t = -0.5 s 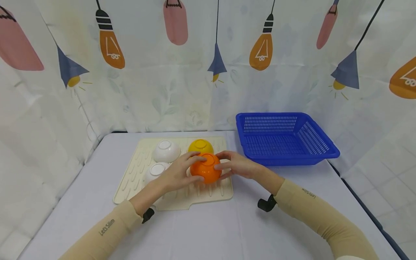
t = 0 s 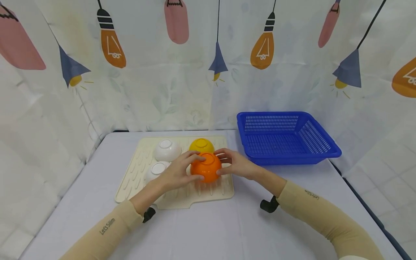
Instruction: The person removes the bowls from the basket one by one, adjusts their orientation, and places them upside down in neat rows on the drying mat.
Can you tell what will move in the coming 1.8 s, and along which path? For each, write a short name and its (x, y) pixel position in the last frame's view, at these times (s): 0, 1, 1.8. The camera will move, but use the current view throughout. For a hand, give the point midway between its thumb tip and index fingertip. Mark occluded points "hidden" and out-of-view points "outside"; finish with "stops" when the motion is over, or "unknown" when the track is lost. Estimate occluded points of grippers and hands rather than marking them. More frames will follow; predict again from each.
right hand: (208, 164) (202, 169) (198, 173)

